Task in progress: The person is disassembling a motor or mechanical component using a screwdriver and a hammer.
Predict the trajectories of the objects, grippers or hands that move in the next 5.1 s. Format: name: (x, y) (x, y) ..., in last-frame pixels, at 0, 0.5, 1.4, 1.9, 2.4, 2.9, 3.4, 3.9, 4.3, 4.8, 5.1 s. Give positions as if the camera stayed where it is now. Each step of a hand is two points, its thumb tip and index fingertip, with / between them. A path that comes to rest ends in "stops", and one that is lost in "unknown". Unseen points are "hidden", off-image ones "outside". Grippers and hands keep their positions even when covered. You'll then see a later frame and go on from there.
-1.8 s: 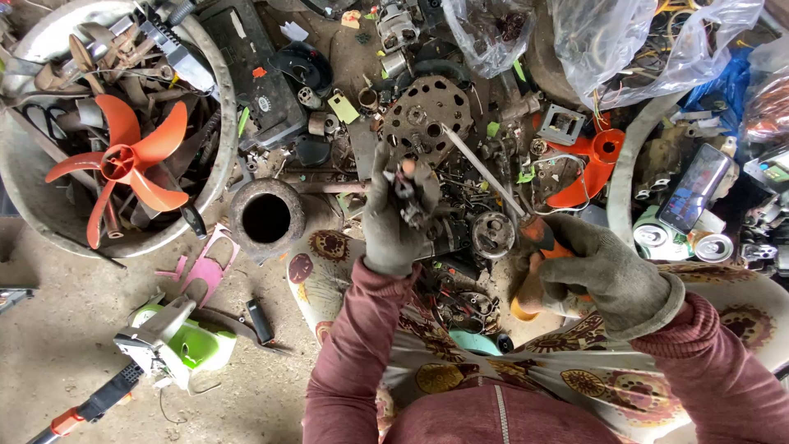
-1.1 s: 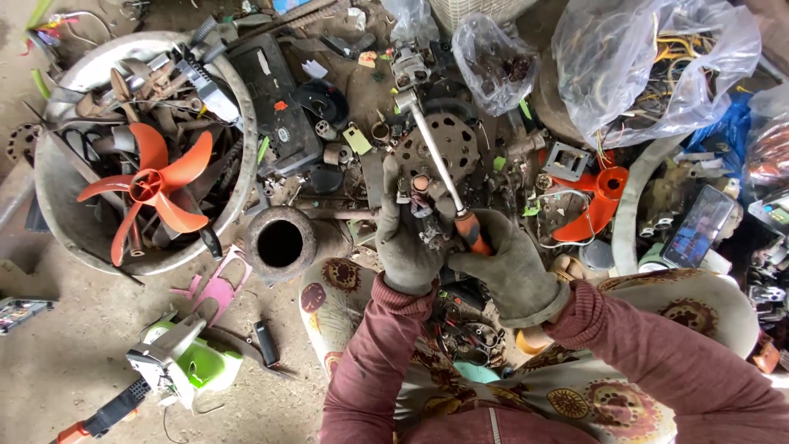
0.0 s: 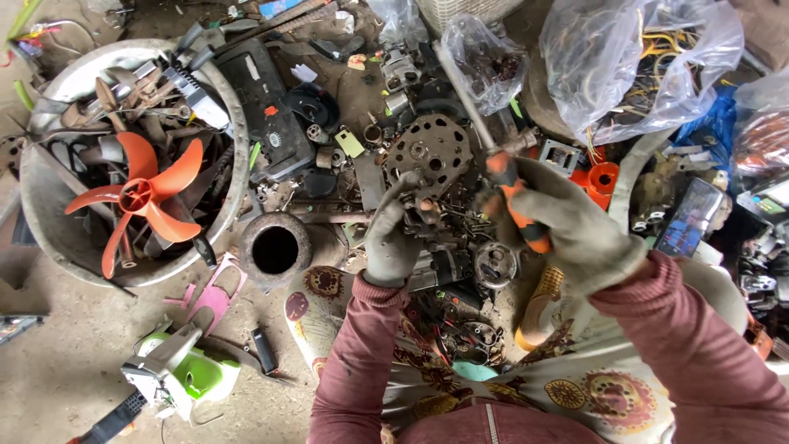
orange-handled screwdriver: (488, 143) (473, 244) (483, 244) (474, 252) (491, 245) (489, 262) (484, 277) (484, 270) (520, 228) (494, 192) (494, 174)
small metal motor component: (425, 216) (383, 201) (390, 203) (392, 203) (405, 208) (418, 225) (424, 252) (427, 246) (391, 220) (446, 215) (438, 217)
left hand: (388, 204)/(415, 180) (355, 188)/(377, 168) (382, 196)/(394, 198) (374, 192)/(388, 174) (386, 191)/(410, 182) (409, 204)/(421, 208) (417, 229)/(419, 242) (422, 226)/(432, 231) (361, 189)/(390, 180) (381, 208)/(423, 166) (411, 218)/(398, 166)
right hand: (519, 201)/(493, 171) (532, 295)/(510, 259) (534, 286)/(528, 291) (518, 305)/(499, 277) (557, 334)/(542, 289) (529, 318)/(517, 294) (505, 308)/(493, 270) (519, 311)/(504, 262) (559, 268)/(545, 251) (477, 261)/(467, 222) (469, 241)/(467, 218)

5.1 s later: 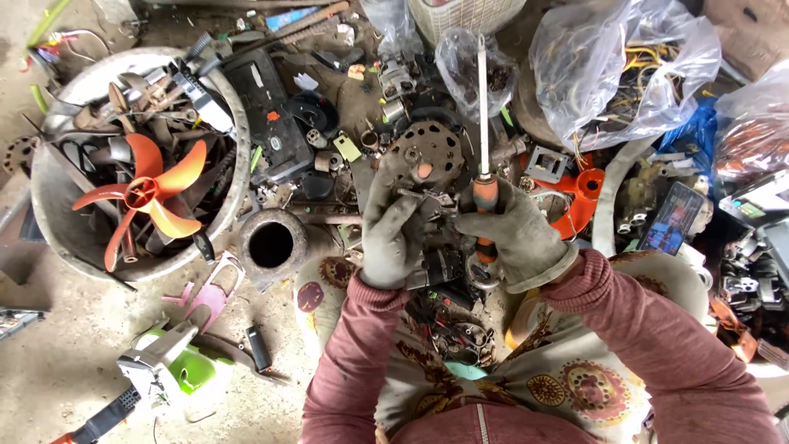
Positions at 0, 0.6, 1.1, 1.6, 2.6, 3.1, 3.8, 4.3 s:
orange-handled screwdriver: (485, 163) (467, 198) (506, 168) (488, 174) (489, 234) (499, 251) stops
small metal motor component: (432, 203) (427, 201) (416, 196) (462, 221) (416, 210) (407, 204) stops
left hand: (406, 203)/(394, 155) (421, 220)/(398, 177) (392, 199)/(370, 168) (446, 216)/(442, 186) (426, 213)/(430, 206) (413, 205)/(411, 187) (418, 211)/(418, 194) (417, 211)/(418, 190)
right hand: (461, 226)/(459, 205) (455, 201)/(477, 190) (490, 224)/(480, 194) (485, 231)/(485, 195) (522, 274)/(502, 240) (547, 289)/(520, 253) (544, 289)/(517, 252) (540, 287)/(513, 247)

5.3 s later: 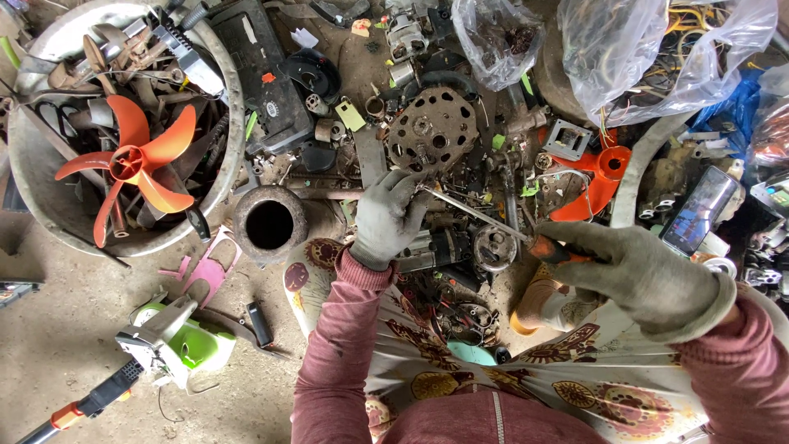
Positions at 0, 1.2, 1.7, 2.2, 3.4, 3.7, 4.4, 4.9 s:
orange-handled screwdriver: (520, 236) (507, 231) (512, 227) (540, 183) (533, 152) (548, 147) (539, 148) (467, 302)
small metal motor component: (418, 185) (412, 178) (415, 180) (431, 189) (476, 216) (475, 215) (454, 211) (424, 207)
left hand: (424, 194)/(425, 176) (415, 188)/(416, 168) (421, 189)/(415, 171) (441, 202)/(444, 182) (458, 228)/(475, 222) (447, 221)/(472, 209) (439, 212)/(452, 212) (429, 213)/(429, 198)
right hand: (575, 284)/(545, 266) (552, 267)/(522, 242) (543, 263)/(535, 222) (550, 211)/(562, 208) (509, 205)/(506, 190) (522, 208)/(512, 177) (510, 196)/(507, 179) (470, 320)/(479, 291)

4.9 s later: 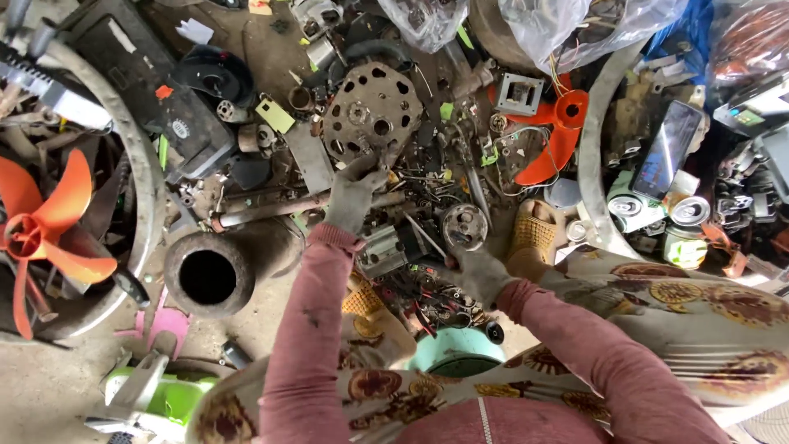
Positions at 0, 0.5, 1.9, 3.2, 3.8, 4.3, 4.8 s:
orange-handled screwdriver: (441, 253) (412, 275) stops
metal hammer: (472, 176) (450, 157) (377, 107) (403, 130) (408, 154) (407, 154) (432, 107)
left hand: (382, 172)/(380, 154) (404, 166)/(390, 154) (391, 163)/(384, 164) (398, 181)/(392, 179) (396, 181)/(390, 181) (395, 182)/(391, 177) (392, 163)/(387, 162)
right hand: (447, 273)/(452, 241) (472, 212)/(487, 209) (430, 159)/(436, 154) (449, 181)/(443, 167) (441, 191)/(453, 190) (432, 185)/(447, 176) (450, 158)/(449, 154)

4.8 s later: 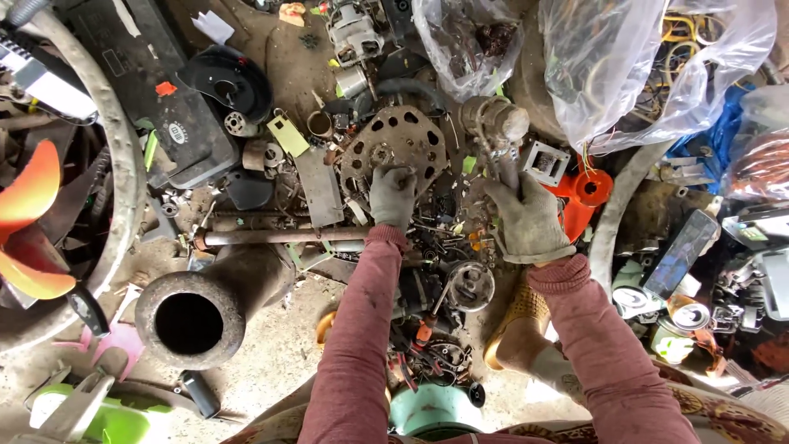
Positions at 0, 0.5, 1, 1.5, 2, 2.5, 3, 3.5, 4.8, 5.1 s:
small metal motor component: (401, 178) (392, 164) (392, 164) (389, 166) (392, 167) (393, 162) (426, 185) (553, 227) (612, 323) (616, 317)
metal hammer: (502, 142) (457, 181) (456, 164) (432, 153) (429, 158) (466, 135) (518, 193) (502, 248) stops
left hand: (415, 176)/(409, 174) (406, 175)/(387, 156) (403, 175)/(393, 161) (405, 180)/(385, 169) (407, 186)/(386, 173) (409, 178)/(386, 164) (416, 189)/(415, 162) (510, 241)/(530, 198) (600, 312)/(616, 334) (581, 300)/(605, 302)
right hand: (490, 190)/(487, 184) (476, 227)/(458, 213) (475, 216)/(457, 200) (436, 184)/(454, 181) (456, 202)/(436, 183) (464, 182)/(467, 172) (513, 212)/(522, 204) (606, 246)/(601, 216) (675, 353)/(704, 338) (675, 360)/(717, 355)

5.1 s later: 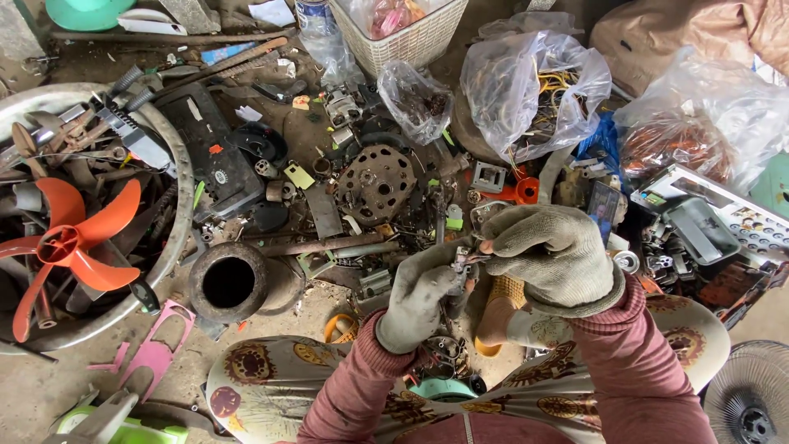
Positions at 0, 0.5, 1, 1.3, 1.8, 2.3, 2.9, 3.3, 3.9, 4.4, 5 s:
orange-handled screwdriver: (391, 322) (391, 322) (391, 322) (391, 322) (391, 322) (405, 296) (353, 310) (337, 320) (339, 321) (339, 322) (311, 314)
small metal motor component: (464, 263) (460, 264) (447, 255) (422, 245) (345, 285) (366, 282) (331, 254) (328, 258) (327, 259) (327, 257) (318, 257)
left hand: (464, 275)/(453, 253) (469, 280)/(474, 252) (440, 260)/(446, 228) (425, 254)/(426, 246) (322, 291)/(345, 280) (364, 304)/(360, 273) (335, 264)/(331, 240) (336, 264)/(335, 244) (333, 265)/(331, 246) (339, 264)/(333, 249) (326, 257)/(315, 243)
right hand: (492, 273)/(500, 256) (483, 276)/(486, 248) (459, 276)/(458, 250) (443, 233)/(439, 220) (442, 363)/(438, 350) (422, 349)/(404, 320) (447, 337)/(430, 288) (438, 339)/(424, 297) (447, 332)/(426, 306) (448, 329)/(428, 305) (447, 338)/(424, 313)

